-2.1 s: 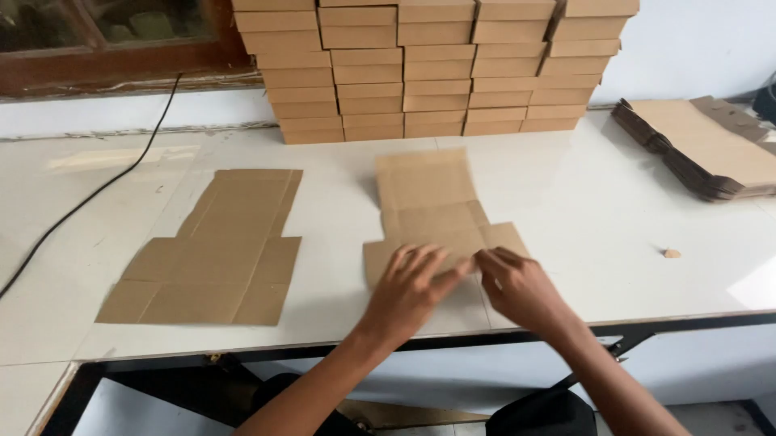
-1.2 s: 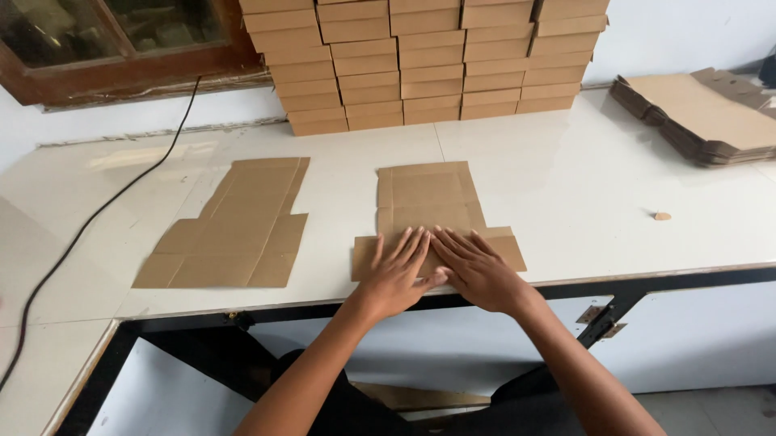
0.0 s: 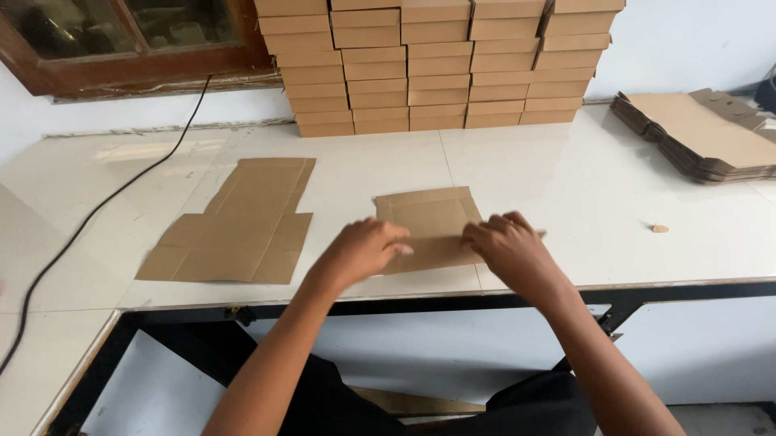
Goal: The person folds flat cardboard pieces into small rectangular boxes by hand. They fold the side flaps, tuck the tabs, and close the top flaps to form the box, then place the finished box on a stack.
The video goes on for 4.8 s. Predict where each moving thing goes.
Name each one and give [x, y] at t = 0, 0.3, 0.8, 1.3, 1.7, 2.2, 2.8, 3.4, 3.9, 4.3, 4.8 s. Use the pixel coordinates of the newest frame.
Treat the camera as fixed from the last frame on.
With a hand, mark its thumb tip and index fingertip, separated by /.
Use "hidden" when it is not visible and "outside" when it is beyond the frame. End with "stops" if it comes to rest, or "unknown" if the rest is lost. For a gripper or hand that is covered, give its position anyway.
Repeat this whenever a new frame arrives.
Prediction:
brown cardboard box blank: [430, 234] [428, 231] [431, 233] [432, 234] [428, 238] [413, 232] [415, 234] [415, 276] [424, 266] [426, 276] [412, 247]
left hand: [403, 249]/[411, 239] [401, 244]/[398, 220] [404, 241]/[403, 220] [429, 246]/[424, 221] [395, 241]/[391, 223] [375, 190]/[371, 174] [377, 200]/[376, 177] [393, 214]/[393, 205] [373, 193]/[373, 196] [380, 205]/[369, 198] [380, 184]/[372, 183]
right hand: [472, 244]/[469, 241] [455, 238]/[446, 214] [466, 237]/[469, 213] [441, 254]/[441, 226] [473, 266]/[467, 227] [472, 250]/[456, 218] [437, 270]/[435, 275] [397, 211]/[397, 188] [424, 199]/[423, 182] [429, 191]/[432, 190] [451, 177]/[448, 176]

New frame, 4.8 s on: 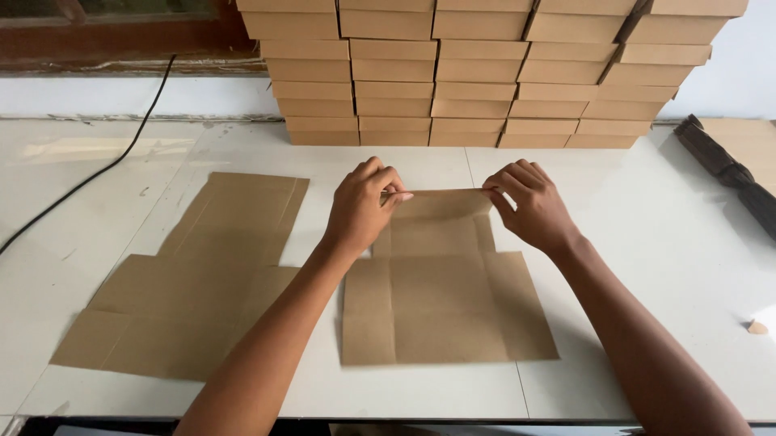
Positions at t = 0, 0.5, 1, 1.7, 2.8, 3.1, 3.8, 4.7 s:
brown cardboard box blank: [439, 274] [439, 261] [439, 272] [459, 275] [433, 273] [448, 236] stops
left hand: [405, 196]/[397, 194] [438, 240]/[427, 202] [431, 240]/[427, 208] [466, 259]/[458, 232] [385, 197]/[377, 180] [376, 215]/[349, 233] [418, 298]/[434, 255] [414, 266]/[394, 212]
right hand: [490, 192]/[487, 191] [472, 221]/[476, 233] [430, 232]/[433, 204] [463, 246]/[470, 197] [434, 311]/[412, 248] [437, 257]/[443, 213] [436, 257]/[445, 213] [424, 297]/[431, 229]

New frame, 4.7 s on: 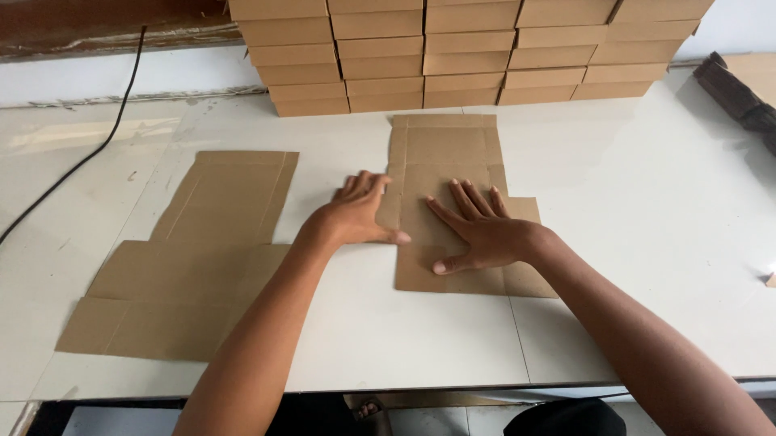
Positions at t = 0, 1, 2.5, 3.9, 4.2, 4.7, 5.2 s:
brown cardboard box blank: [453, 208] [447, 211] [445, 217] [449, 225] [452, 228] [452, 224] [449, 221]
left hand: [413, 243]/[390, 185] [431, 259]/[426, 190] [382, 175]/[359, 161] [389, 187]/[363, 183] [402, 206]/[403, 194] [404, 188]/[397, 185] [409, 188]/[381, 143]
right hand: [424, 276]/[431, 202] [432, 285]/[426, 187] [428, 284]/[406, 211] [431, 282]/[406, 212] [433, 290]/[411, 227] [414, 267]/[397, 217] [411, 262]/[393, 214]

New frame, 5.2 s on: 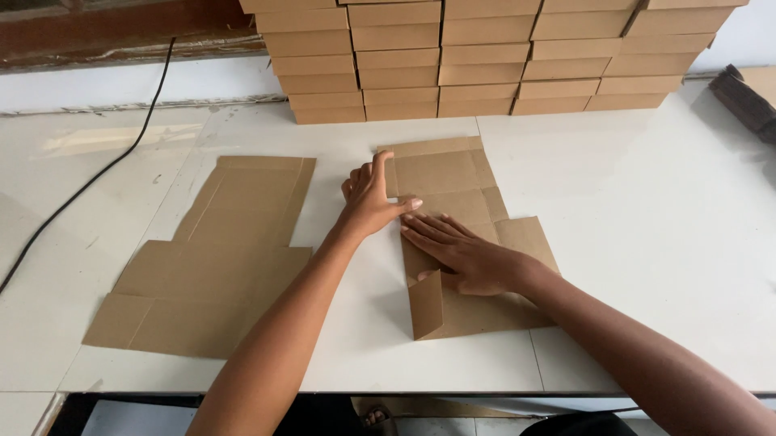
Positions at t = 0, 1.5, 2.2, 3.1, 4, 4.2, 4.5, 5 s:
brown cardboard box blank: [458, 237] [466, 273] [470, 278] [467, 279] [474, 279] [477, 277] [486, 285] [484, 287]
left hand: [419, 203]/[391, 157] [405, 189]/[402, 184] [397, 182]/[400, 170] [398, 194]/[405, 173] [420, 193]/[414, 172] [418, 190]/[417, 173] [415, 203]/[428, 173] [424, 200]/[430, 182]
right hand: [419, 278]/[402, 229] [422, 284]/[394, 267] [405, 277]/[399, 226] [405, 275]/[395, 225] [453, 192]/[444, 175] [479, 185]/[489, 156] [468, 200]/[476, 150] [469, 188]/[468, 152]

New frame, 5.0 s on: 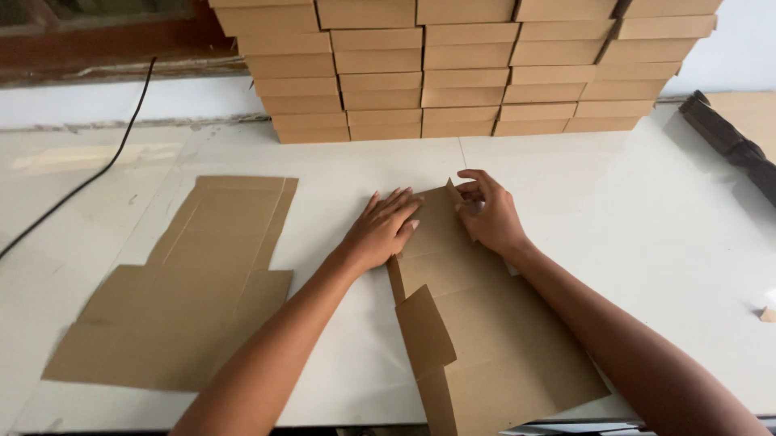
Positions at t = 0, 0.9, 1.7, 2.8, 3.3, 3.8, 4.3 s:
brown cardboard box blank: [475, 309] [477, 308] [482, 309] [473, 303] [473, 306] [470, 304] [457, 300]
left hand: [416, 222]/[422, 203] [447, 216]/[449, 198] [440, 205]/[447, 191] [458, 219]/[461, 197] [468, 242]/[471, 210] [468, 244]/[467, 205] [460, 236]/[458, 203]
right hand: [460, 209]/[459, 174] [455, 189]/[455, 180] [475, 231]/[464, 217] [488, 244]/[473, 215] [470, 249]/[474, 242] [484, 301]/[486, 246] [503, 218]/[501, 268]

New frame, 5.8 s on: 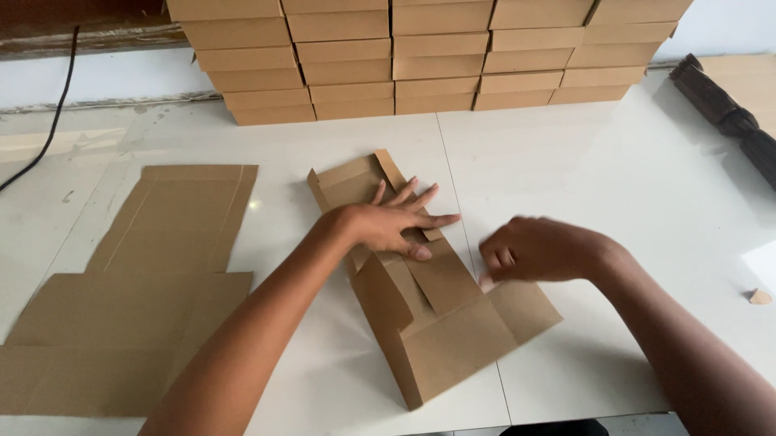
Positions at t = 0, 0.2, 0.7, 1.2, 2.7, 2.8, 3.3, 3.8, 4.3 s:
brown cardboard box blank: [418, 279] [409, 267] [395, 268] [393, 266] [408, 270] [401, 266] [405, 245] [419, 202] [431, 184]
left hand: [439, 259]/[457, 217] [425, 250]/[441, 207] [425, 249]/[440, 206] [422, 249]/[439, 205] [440, 389]/[401, 285] [430, 348]/[388, 282] [371, 283]/[352, 226] [382, 223]/[359, 159] [380, 190]/[339, 130]
right hand: [488, 279]/[490, 277] [493, 264]/[486, 252] [464, 298]/[486, 295] [484, 327]/[520, 302] [476, 346]/[423, 247] [461, 319]/[435, 265] [466, 240]/[447, 210] [493, 238]/[460, 154] [478, 207]/[479, 144]

